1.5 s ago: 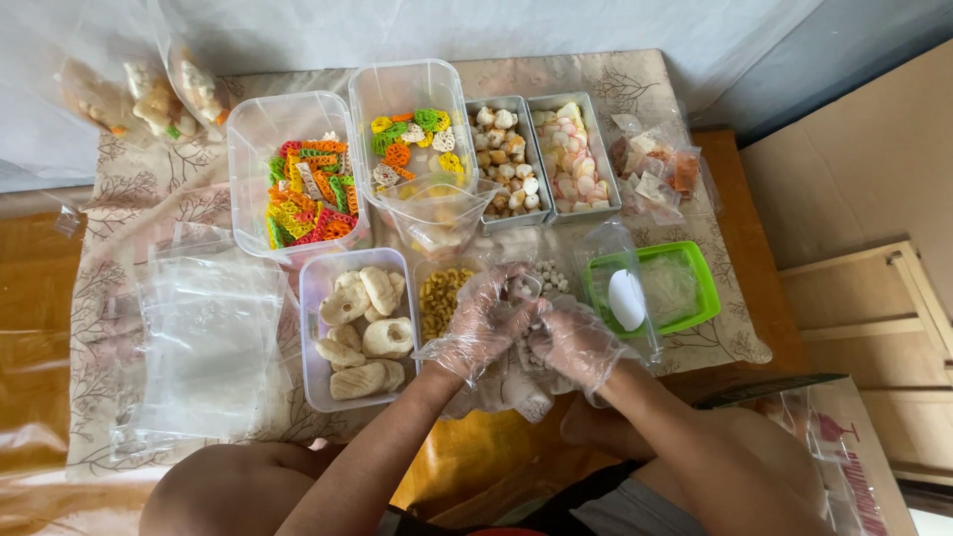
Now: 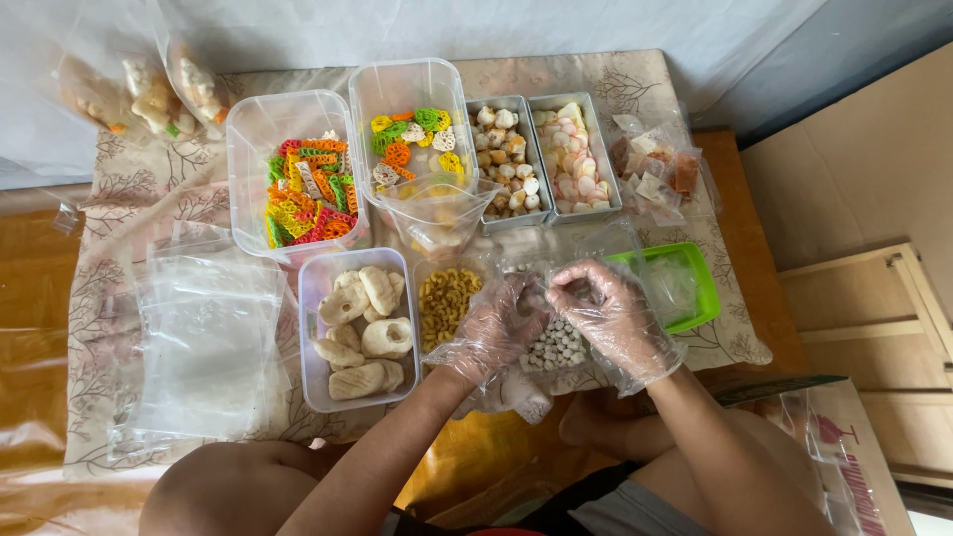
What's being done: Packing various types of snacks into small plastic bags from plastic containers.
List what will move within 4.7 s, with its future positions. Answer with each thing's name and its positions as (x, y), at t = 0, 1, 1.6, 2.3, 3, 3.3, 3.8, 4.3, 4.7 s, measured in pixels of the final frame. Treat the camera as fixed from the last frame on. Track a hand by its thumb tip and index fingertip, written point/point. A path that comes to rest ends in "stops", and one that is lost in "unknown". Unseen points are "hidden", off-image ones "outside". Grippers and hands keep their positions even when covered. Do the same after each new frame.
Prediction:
small plastic bag of white snack balls: (532, 295) (519, 282) (523, 284) (533, 292) (531, 292) (532, 289) (535, 294) (486, 230) hidden
left hand: (552, 315)/(536, 281) (545, 293)/(523, 270) (549, 300)/(521, 271) (553, 310)/(532, 278) (547, 305)/(532, 276) (535, 301)/(531, 276) (532, 283)/(530, 276) (472, 223)/(467, 221) (394, 175)/(392, 175)
right hand: (551, 293)/(561, 284) (563, 309)/(557, 291) (536, 316)/(541, 304) (547, 290)/(556, 279) (541, 308)/(542, 302) (558, 290)/(550, 281) (556, 285)/(560, 264) (553, 283)/(555, 251) (548, 285)/(546, 260)

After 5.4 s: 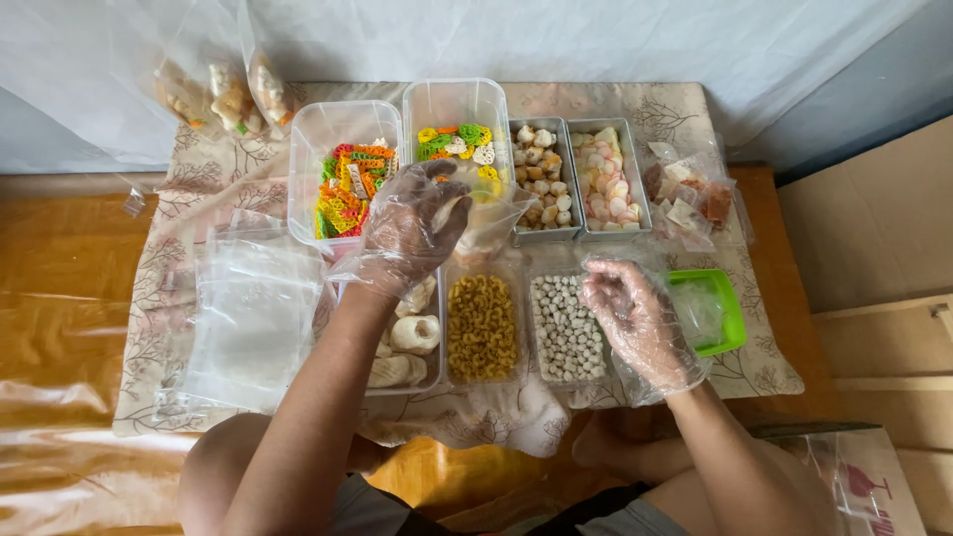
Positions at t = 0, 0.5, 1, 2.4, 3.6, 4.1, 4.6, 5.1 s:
clear zip pouch of mixed snacks: (485, 217) (485, 217) (485, 217) (455, 223) (478, 186) (478, 187) (470, 196) (468, 205)
small plastic bag of white snack balls: hidden hidden hidden hidden (477, 188) (478, 194) (471, 214) hidden
clear container lid with round white label: (637, 304) (626, 313) (571, 321) stops
left hand: (466, 199)/(463, 195) (428, 254)/(432, 237) (425, 277)/(422, 241) (411, 206)/(411, 197) (414, 191)/(423, 194) (427, 201)/(426, 200) (428, 209)/(426, 198) (427, 213)/(426, 206)
right hand: (584, 291)/(585, 267) (612, 262)/(610, 244) (669, 242)/(667, 229) (504, 201)/(497, 192) (530, 194)/(534, 179) (524, 196)/(528, 189) (503, 204)/(512, 198) (500, 213)/(503, 209)

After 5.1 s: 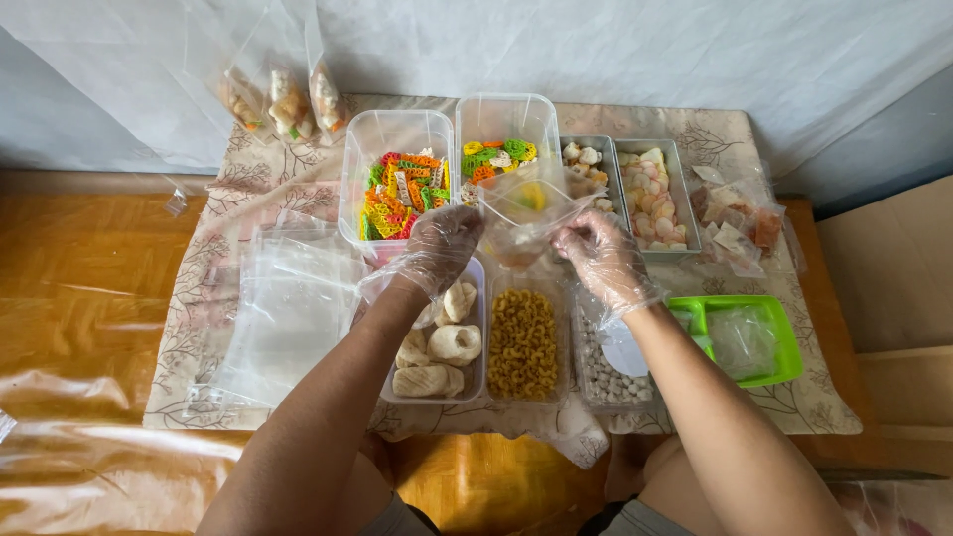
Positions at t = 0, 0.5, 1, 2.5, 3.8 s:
clear zip pouch of mixed snacks: (524, 223) (520, 235) (521, 232) (522, 234) (517, 198)
left hand: (485, 228)/(484, 222) (484, 209)/(479, 211) (499, 204)/(491, 208) (496, 206)/(491, 203) (453, 175)/(456, 149)
right hand: (560, 232)/(562, 229) (560, 219)/(558, 213) (563, 227)/(556, 211) (687, 247)/(685, 234) (591, 235)/(586, 234)

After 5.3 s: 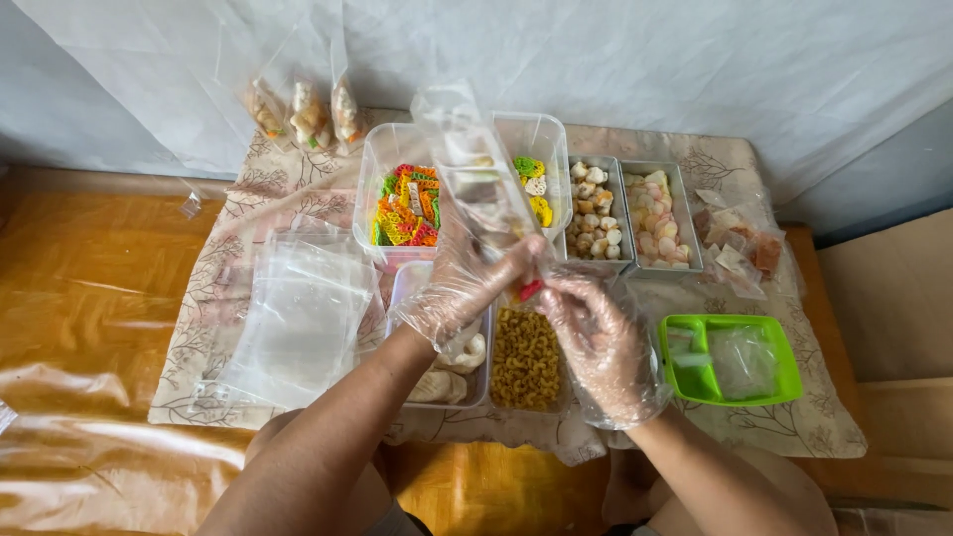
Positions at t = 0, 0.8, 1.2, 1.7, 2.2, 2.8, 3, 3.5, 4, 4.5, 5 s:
clear zip pouch of mixed snacks: (487, 194) (520, 205) (520, 207) (527, 214) (568, 248) (564, 262) (557, 262) (564, 270) stops
left hand: (542, 251)/(477, 161) (485, 223)/(484, 173) (466, 195)/(499, 209) (476, 198)/(519, 174) (528, 234)/(555, 222) (518, 217)/(528, 198) (519, 221)/(527, 211) (523, 221)/(519, 224) (530, 228)/(526, 228) (537, 235)/(531, 237) (536, 238)/(531, 239)
right hand: (549, 298)/(547, 282) (563, 280)/(557, 260) (577, 277)/(574, 263) (578, 271)/(581, 260) (635, 247)/(635, 241) (623, 251)/(626, 245) (625, 251)/(630, 247) (635, 248)/(639, 248) (648, 246)/(647, 247) (643, 246)/(644, 252) (646, 250)/(645, 254)

